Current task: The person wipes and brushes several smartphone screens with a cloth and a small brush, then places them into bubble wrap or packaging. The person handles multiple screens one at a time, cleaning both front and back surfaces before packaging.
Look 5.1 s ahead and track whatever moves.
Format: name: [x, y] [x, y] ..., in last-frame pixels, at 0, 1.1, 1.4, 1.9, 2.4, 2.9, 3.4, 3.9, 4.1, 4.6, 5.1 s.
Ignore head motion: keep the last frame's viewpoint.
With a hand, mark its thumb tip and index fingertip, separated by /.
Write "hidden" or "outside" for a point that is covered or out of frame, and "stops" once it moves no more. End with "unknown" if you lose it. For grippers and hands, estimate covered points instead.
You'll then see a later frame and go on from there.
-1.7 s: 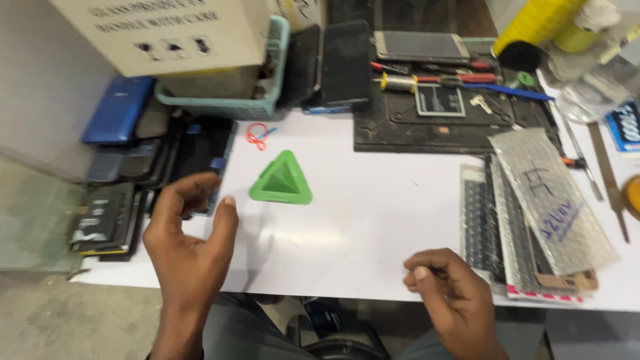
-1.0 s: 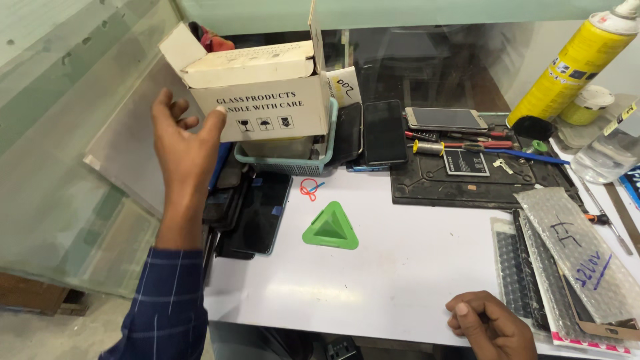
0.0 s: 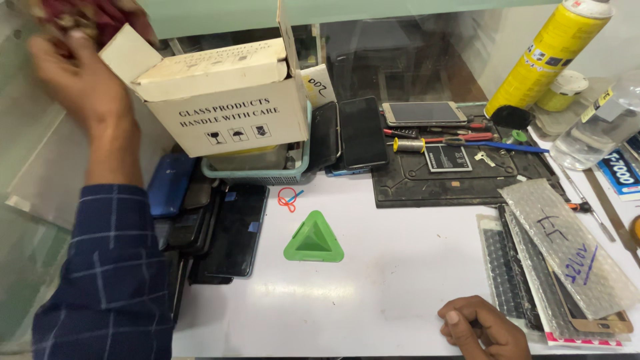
red and tan cloth: [85, 18] [390, 271] [346, 259] [346, 282] [415, 281] [464, 283] [407, 281] [424, 300] [419, 315] [432, 296] [432, 338]
left hand: [74, 29]/[73, 30] [296, 234]/[328, 226] [259, 225]/[289, 210] [325, 235]/[358, 225] [344, 262]/[337, 242] [351, 231]/[342, 217] [363, 290]/[352, 269] [396, 276]/[379, 275] [432, 315]/[425, 281] [382, 291]/[362, 270] [414, 341]/[416, 308]
right hand: [452, 306]/[451, 317] [482, 279]/[458, 274] [453, 352]/[446, 340] [390, 333]/[385, 292] [521, 251]/[539, 214] [586, 265]/[599, 263] [468, 305]/[466, 262] [448, 301]/[427, 283] [434, 297]/[421, 280] [458, 291]/[456, 278] [458, 335]/[454, 298]

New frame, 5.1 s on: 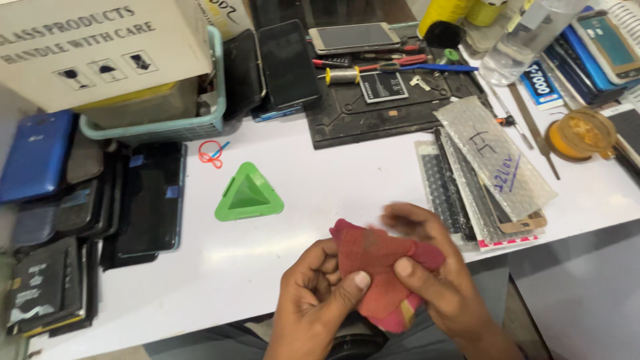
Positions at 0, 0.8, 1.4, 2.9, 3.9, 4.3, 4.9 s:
red and tan cloth: [382, 268] [374, 255] [452, 218] [431, 85] [422, 80] [426, 68] [296, 258]
bubble wrap sleeve with handwriting: [493, 158] [492, 160] [314, 119] [245, 205] [244, 210] stops
gold smartphone screen with taped black back: [518, 222] [518, 222] [518, 222] [511, 178] [317, 233] [320, 231] [328, 200]
left hand: [364, 275]/[364, 244] [447, 126]/[433, 124] [263, 81]/[258, 81] [254, 227]/[231, 193] [264, 194]/[343, 186] [261, 189]/[341, 181] [283, 192]/[352, 167]
right hand: [405, 261]/[399, 227] [367, 238]/[368, 224] [465, 215]/[461, 197] [498, 188]/[544, 153] [422, 90]/[459, 36] [430, 83]/[441, 50] [317, 285]/[297, 233]

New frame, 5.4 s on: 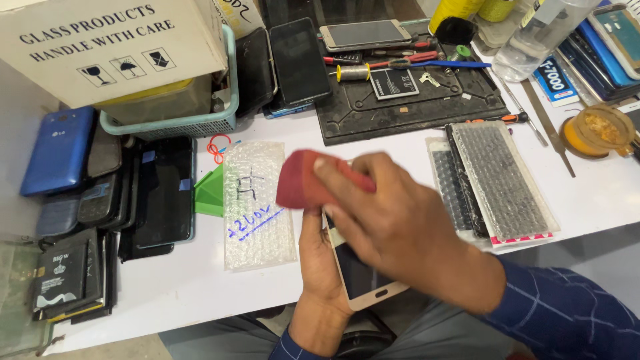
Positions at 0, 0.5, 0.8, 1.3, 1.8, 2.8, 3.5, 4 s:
red and tan cloth: [312, 180] [307, 199] [358, 121] [301, 272] [324, 164] [339, 152] [418, 216] [491, 188]
gold smartphone screen with taped black back: [362, 265] [353, 265] [365, 247] [357, 208] [366, 259] [366, 249] [366, 258] [356, 259]
left hand: [315, 196]/[348, 167] [321, 203]/[362, 175] [322, 206]/[380, 191] [316, 203]/[360, 176] [322, 212]/[357, 202] [334, 212]/[364, 197] [345, 207]/[376, 178] [312, 202]/[392, 191]
right hand: [334, 214]/[326, 165] [327, 226]/[319, 178] [368, 143]/[368, 105] [336, 295]/[306, 249] [345, 192]/[336, 142] [362, 177]/[360, 133] [454, 198]/[433, 167] [522, 179]/[503, 143]

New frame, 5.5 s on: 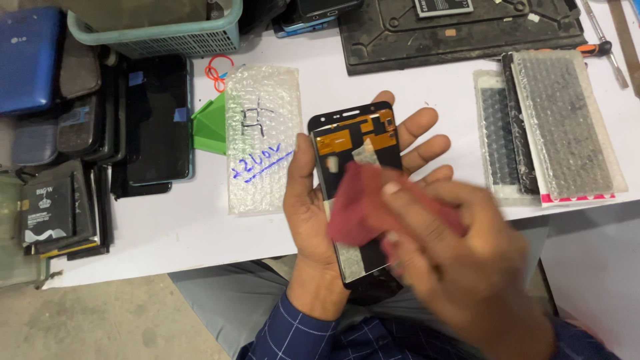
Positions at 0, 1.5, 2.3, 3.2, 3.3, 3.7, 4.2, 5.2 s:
red and tan cloth: [375, 205] outside [606, 11] stops
gold smartphone screen with taped black back: [360, 175] [346, 222] [361, 216] [387, 234] [391, 237] [384, 232] [371, 239] [363, 211]
blue toothbrush: outside outside outside [451, 130] [440, 136] [465, 128] [467, 130] [448, 211]
left hand: [296, 135]/[387, 102] [284, 173]/[364, 155] [305, 174]/[384, 153] [343, 192]/[418, 180] [346, 190]/[423, 180] [335, 187]/[418, 177] [357, 225]/[391, 185] [354, 188]/[364, 153]
right hand: [396, 238]/[396, 192] outside outside [446, 155]/[460, 130] [436, 161]/[447, 135] [456, 153]/[465, 126] [457, 152]/[465, 137] [450, 220]/[458, 206]

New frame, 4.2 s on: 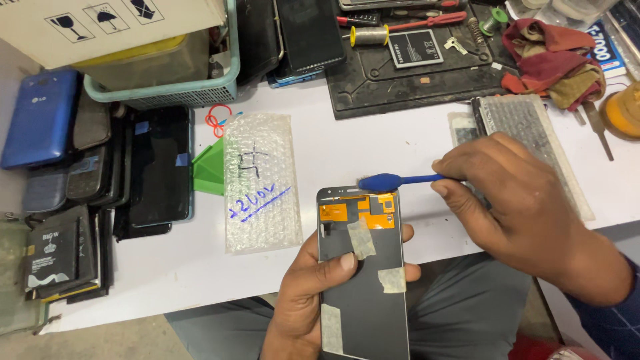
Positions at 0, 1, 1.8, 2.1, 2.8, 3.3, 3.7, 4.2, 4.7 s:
gold smartphone screen with taped black back: [363, 272] [355, 245] [323, 208] [317, 198] [307, 193] [311, 198] [321, 205] [352, 205] [367, 234]
blue toothbrush: [432, 178] [430, 243] [427, 258] [428, 242] [422, 242] [370, 280] [369, 273] [361, 240] [390, 202]
left hand: [349, 259]/[380, 218] [345, 223]/[354, 189] [292, 186]/[329, 162] [262, 175]/[315, 137] [224, 186]/[305, 134] [245, 191]/[311, 139] [264, 191]/[320, 146] [292, 212]/[360, 165] [315, 216]/[378, 181]
right hand: [437, 187]/[443, 173] [437, 250]/[444, 237] [429, 266]/[434, 253] [431, 246]/[435, 235] [426, 249]/[431, 235] [382, 297]/[391, 293] [378, 287]/[384, 276] [374, 265]/[382, 255] [395, 220]/[407, 215]

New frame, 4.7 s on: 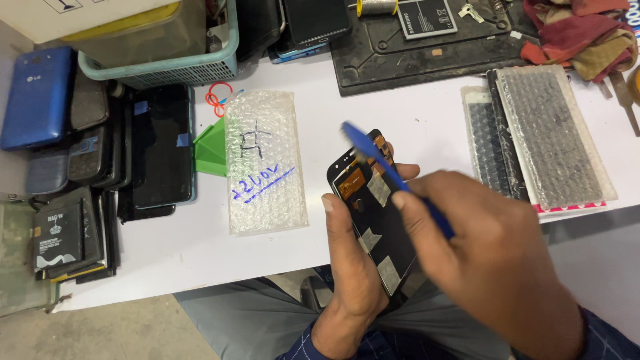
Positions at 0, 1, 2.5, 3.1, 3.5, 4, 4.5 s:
bubble wrap sleeve with handwriting: [266, 162] [266, 162] [343, 173] [347, 176] [346, 168] [356, 164] [344, 154]
gold smartphone screen with taped black back: [374, 215] [417, 171] [530, 85] [457, 9] outside [489, 3] [392, 56]
blue toothbrush: [398, 182] [487, 166] [578, 131] [565, 35] [585, 25] [599, 24] [516, 37]
left hand: [320, 197]/[386, 161] [307, 128]/[261, 113] [326, 196]/[302, 201] [333, 191]/[300, 185] [327, 170]/[312, 162] [322, 168]/[313, 166] [305, 137]/[306, 124]
right hand: [403, 201]/[416, 195] [449, 180]/[449, 176] [548, 122]/[554, 102] [476, 66]/[480, 58] [493, 58]/[497, 50] [488, 69]/[495, 69] [418, 100]/[430, 97]

